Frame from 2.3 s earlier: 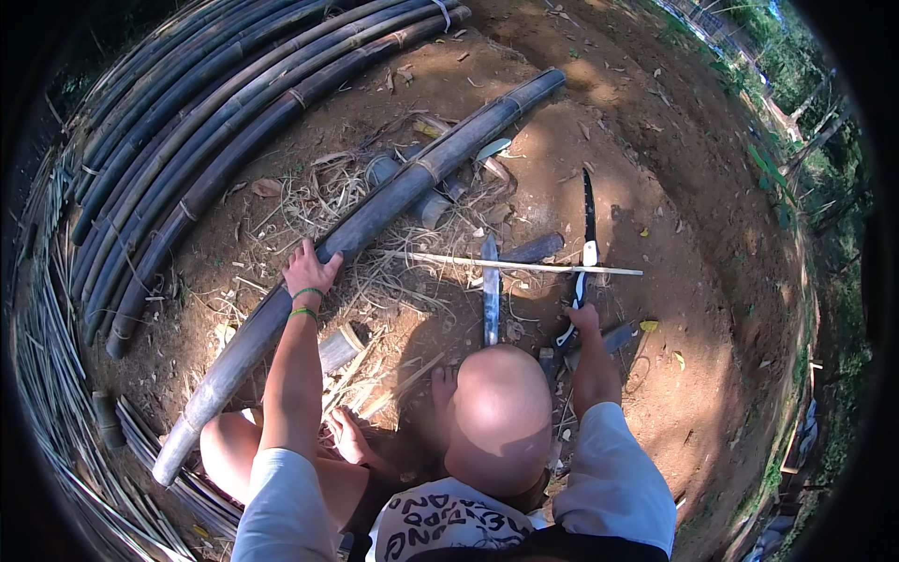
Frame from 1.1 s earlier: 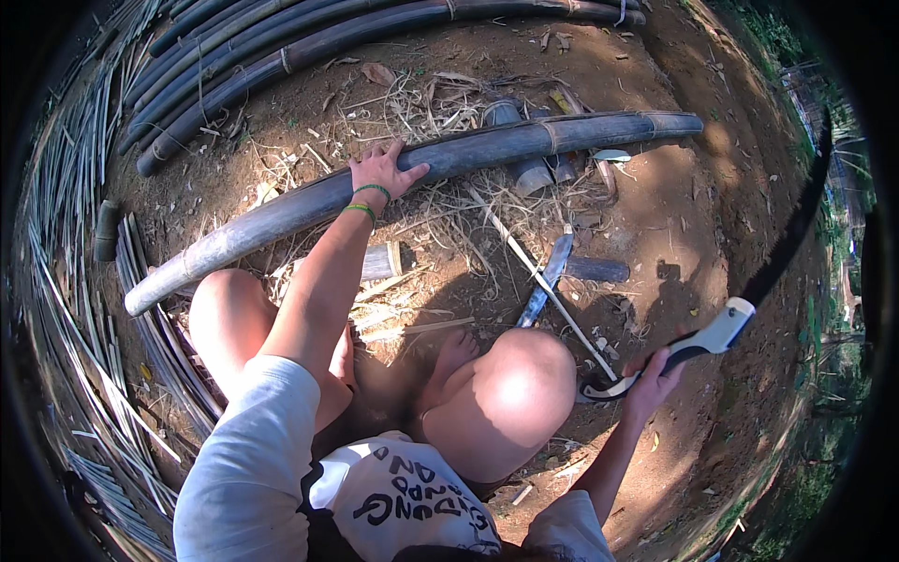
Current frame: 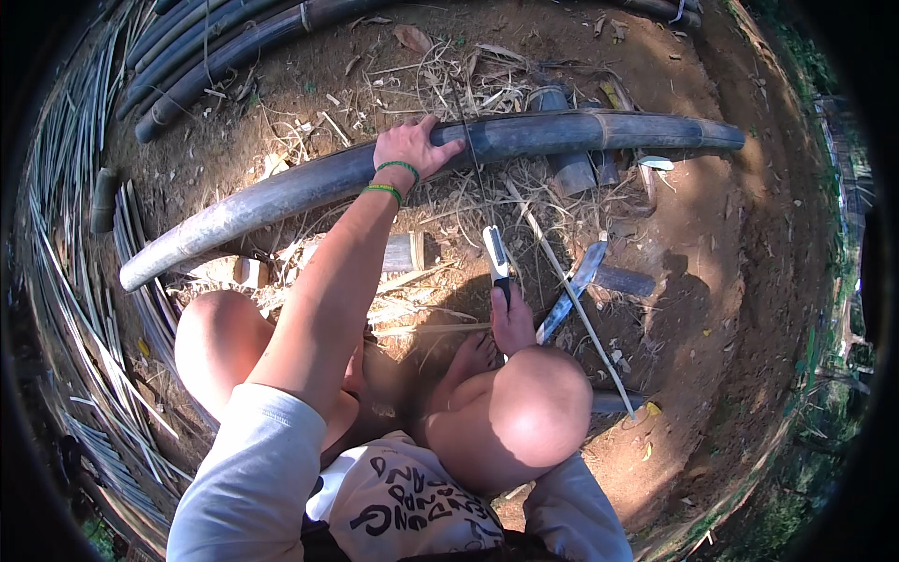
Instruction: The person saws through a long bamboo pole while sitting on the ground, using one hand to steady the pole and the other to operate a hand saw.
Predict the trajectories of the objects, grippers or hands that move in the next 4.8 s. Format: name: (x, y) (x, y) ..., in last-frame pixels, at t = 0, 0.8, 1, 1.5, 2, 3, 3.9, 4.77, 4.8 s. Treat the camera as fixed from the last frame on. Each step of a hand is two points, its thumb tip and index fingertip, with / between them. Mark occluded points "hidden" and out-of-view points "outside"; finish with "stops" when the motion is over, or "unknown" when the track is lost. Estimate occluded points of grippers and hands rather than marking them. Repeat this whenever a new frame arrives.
hand saw with white and black handle: (492, 236) (491, 223) (488, 207) (488, 210) (501, 227) (511, 272) (511, 272) (508, 263) (508, 263)
long dark bamboo pole: (428, 146) (425, 152) (425, 151) (422, 159) (423, 160) (420, 159) (415, 162) stops
left hand: (463, 146)/(431, 123) (459, 168)/(431, 122) (449, 182)/(432, 121) stops
right hand: (494, 290)/(495, 293) (488, 273)/(494, 278) (485, 257)/(492, 263) (482, 262)/(494, 268) (492, 274)/(503, 279) (495, 290)/(506, 293) stops

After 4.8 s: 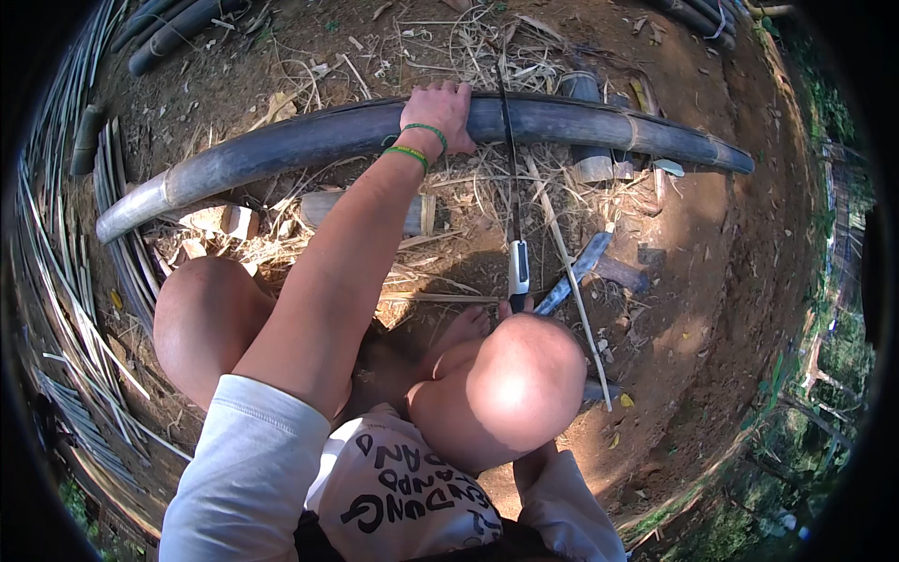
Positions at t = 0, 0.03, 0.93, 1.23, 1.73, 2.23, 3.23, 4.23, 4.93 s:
hand saw with white and black handle: (517, 239) (517, 239) (508, 209) (505, 204) (511, 217) (518, 224) (503, 161) (505, 188) (503, 180)
right hand: (498, 264)/(506, 271) (499, 266)/(507, 273) (493, 266)/(504, 269) (491, 264)/(503, 266) (500, 269)/(508, 273) (503, 286)/(512, 292) (490, 226)/(500, 232) (490, 246)/(502, 250) (491, 241)/(502, 242)

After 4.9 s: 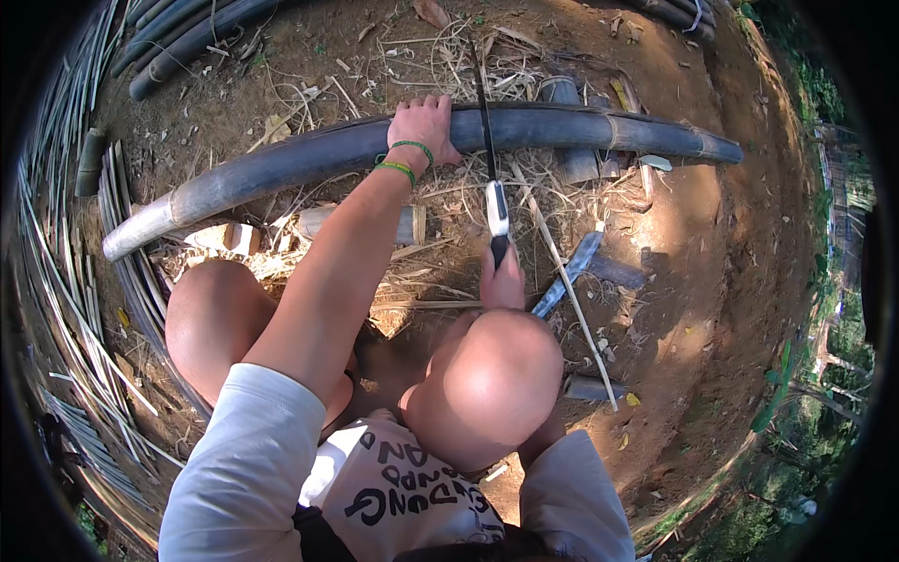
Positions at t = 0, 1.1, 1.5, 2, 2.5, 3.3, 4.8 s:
hand saw with white and black handle: (494, 188) (511, 262) (490, 146) (495, 202) (511, 263) (508, 259) (504, 209)
right hand: (486, 248)/(498, 249) (497, 326)/(508, 329) (481, 207)/(491, 217) (486, 258)/(496, 265) (496, 326)/(504, 333) (495, 325)/(504, 332) (497, 266)/(505, 273)

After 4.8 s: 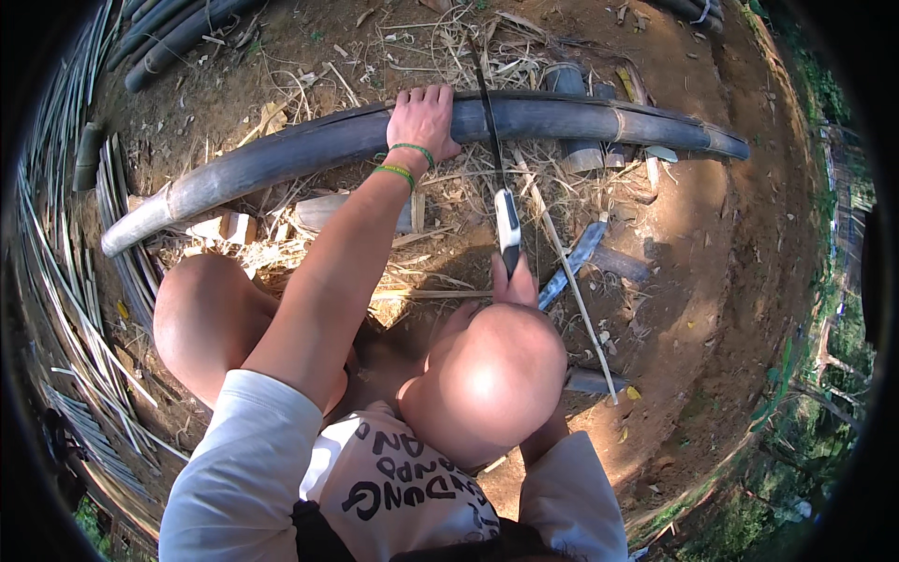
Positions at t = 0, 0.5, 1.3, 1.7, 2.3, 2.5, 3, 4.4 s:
hand saw with white and black handle: (503, 197) (507, 254) (492, 147) (510, 241) (511, 242) (499, 157) (504, 195) (494, 162)
right hand: (495, 256)/(504, 262) (492, 274)/(502, 281) (484, 206)/(494, 216) (495, 282)/(503, 292) (499, 284)/(506, 294) (490, 215)/(498, 219) (492, 252)/(502, 258) (484, 225)/(494, 232)

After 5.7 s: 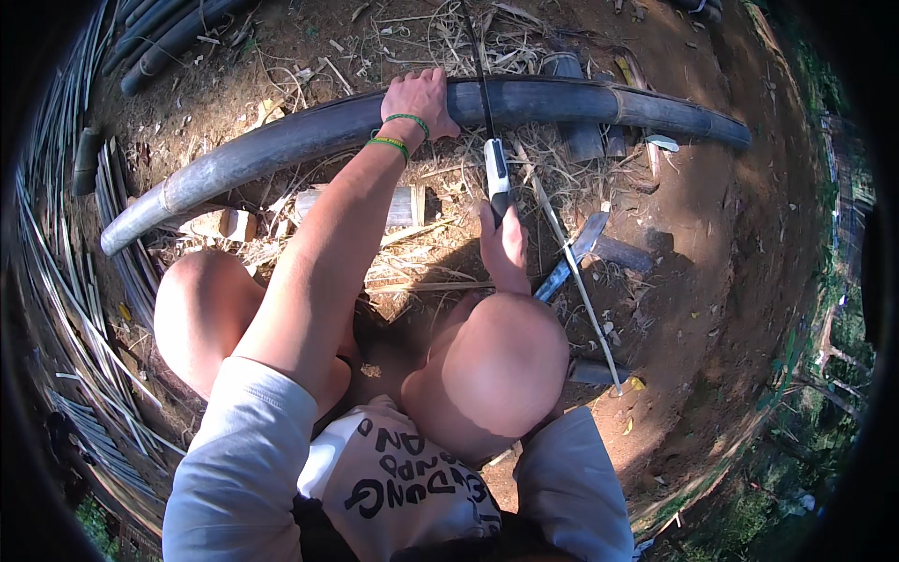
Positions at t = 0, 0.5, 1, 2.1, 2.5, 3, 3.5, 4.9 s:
hand saw with white and black handle: (493, 148) (504, 218) (517, 238) (510, 211) (497, 136) (512, 171) (506, 223) (498, 137)
left hand: (452, 138)/(437, 88) (450, 133)/(433, 83) (455, 138)/(444, 87) (453, 135)/(442, 87) (453, 135)/(443, 87) (463, 131)/(456, 88) (444, 134)/(434, 85) (451, 133)/(443, 88)
right hand: (483, 208)/(493, 214) (491, 275)/(502, 285) (498, 269)/(509, 275) (503, 271)/(507, 279) (487, 196)/(497, 204) (502, 231)/(514, 240) (496, 268)/(504, 276) (488, 206)/(500, 213)

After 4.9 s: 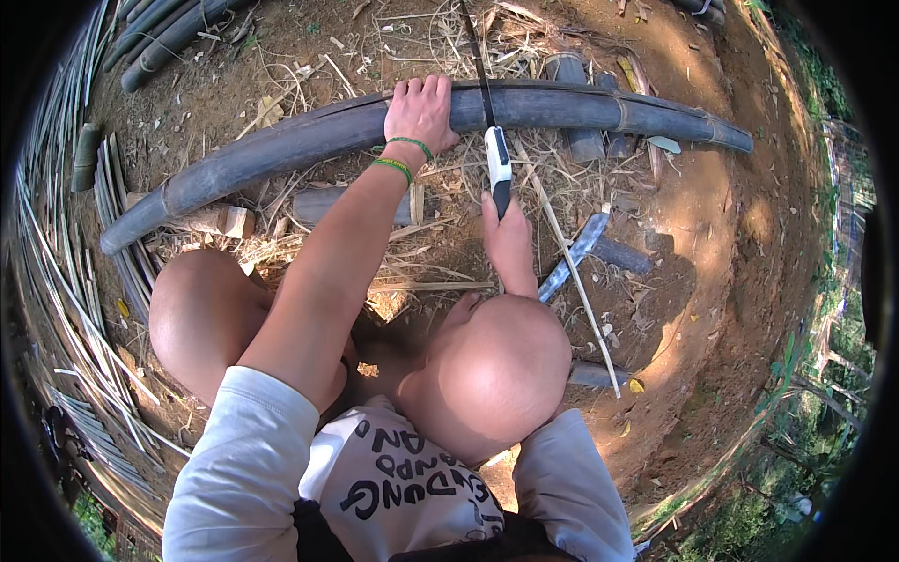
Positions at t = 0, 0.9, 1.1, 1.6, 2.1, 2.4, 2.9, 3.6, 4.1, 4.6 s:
hand saw with white and black handle: (494, 136) (514, 239) (495, 130) (499, 178) (512, 224) (498, 134) (509, 179) (489, 126) (492, 158) (507, 210)
right hand: (485, 205)/(497, 212) (500, 284)/(507, 295) (489, 198)/(500, 207) (493, 238)/(506, 247) (503, 268)/(512, 283) (489, 201)/(502, 211) (490, 232)/(500, 240) (480, 192)/(490, 202) (486, 214)/(499, 225) (490, 267)/(499, 271)

